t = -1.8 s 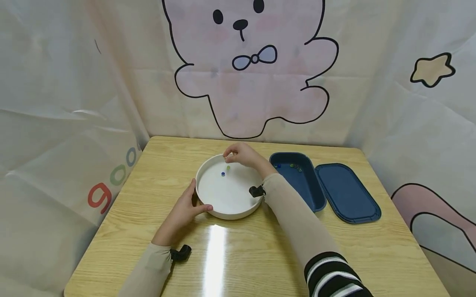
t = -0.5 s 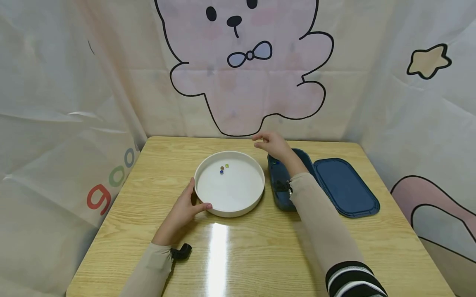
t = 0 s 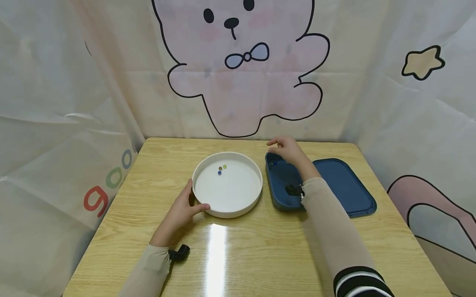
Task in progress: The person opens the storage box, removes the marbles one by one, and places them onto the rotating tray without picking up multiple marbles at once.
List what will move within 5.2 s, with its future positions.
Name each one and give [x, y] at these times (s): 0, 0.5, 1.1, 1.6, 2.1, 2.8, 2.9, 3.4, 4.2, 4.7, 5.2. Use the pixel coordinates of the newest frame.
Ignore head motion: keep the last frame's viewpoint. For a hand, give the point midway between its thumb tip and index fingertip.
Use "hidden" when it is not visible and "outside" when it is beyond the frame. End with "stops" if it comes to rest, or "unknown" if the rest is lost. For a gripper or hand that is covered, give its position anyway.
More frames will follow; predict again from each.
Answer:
red-orange glass marble: hidden hidden hidden hidden hidden [272, 155] [271, 154] [257, 149] [215, 158] [212, 164] [213, 212]
right hand: [270, 147] [274, 156] [273, 164] [273, 167] [273, 165] [273, 153] [272, 152] [260, 148] [233, 153] [228, 161] [229, 158]

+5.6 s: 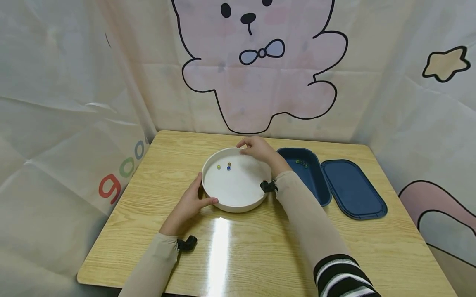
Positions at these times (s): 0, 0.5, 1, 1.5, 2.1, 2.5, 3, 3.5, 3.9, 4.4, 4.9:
yellow-green glass marble: hidden hidden hidden hidden hidden hidden hidden hidden [281, 148] [272, 141] [260, 141]
right hand: [241, 149] [247, 145] [263, 144] [279, 146] [283, 154] [285, 158] [285, 162] [284, 157] [283, 147] [275, 142] [262, 141]

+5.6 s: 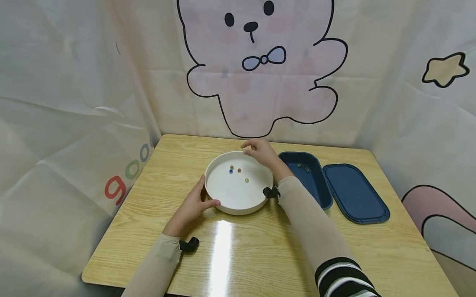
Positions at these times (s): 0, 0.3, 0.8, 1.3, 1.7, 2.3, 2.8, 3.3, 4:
yellow-green glass marble: [242, 149] [238, 154] [234, 165] stops
right hand: [245, 149] [241, 153] [238, 154] [246, 145] [261, 141] [282, 146] [286, 148] [291, 153] [290, 160]

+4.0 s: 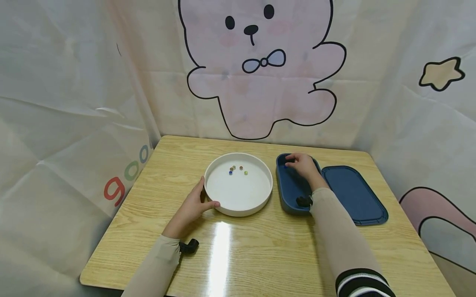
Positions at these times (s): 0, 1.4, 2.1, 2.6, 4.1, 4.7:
blue glass marble: [286, 166] [286, 160] [276, 150] [261, 151] [235, 170] [235, 170]
right hand: [289, 161] [290, 159] [278, 150] [263, 152] [238, 163] [248, 155]

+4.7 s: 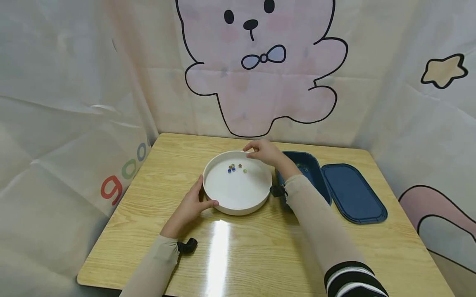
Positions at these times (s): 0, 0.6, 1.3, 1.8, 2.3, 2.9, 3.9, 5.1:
right hand: [248, 153] [278, 148] [298, 145] [310, 150] [310, 156] [307, 164] [310, 172] [300, 150]

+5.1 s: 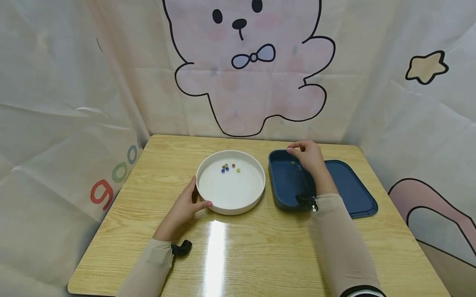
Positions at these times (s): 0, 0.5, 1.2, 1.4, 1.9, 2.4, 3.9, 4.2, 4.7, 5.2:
amber glass marble: [288, 148] [267, 151] [247, 156] [244, 157] [236, 165] [230, 176] stops
right hand: [292, 148] [270, 151] [251, 155] [247, 157] [240, 165] [247, 159] [304, 149] [306, 149] [305, 161] [304, 168]

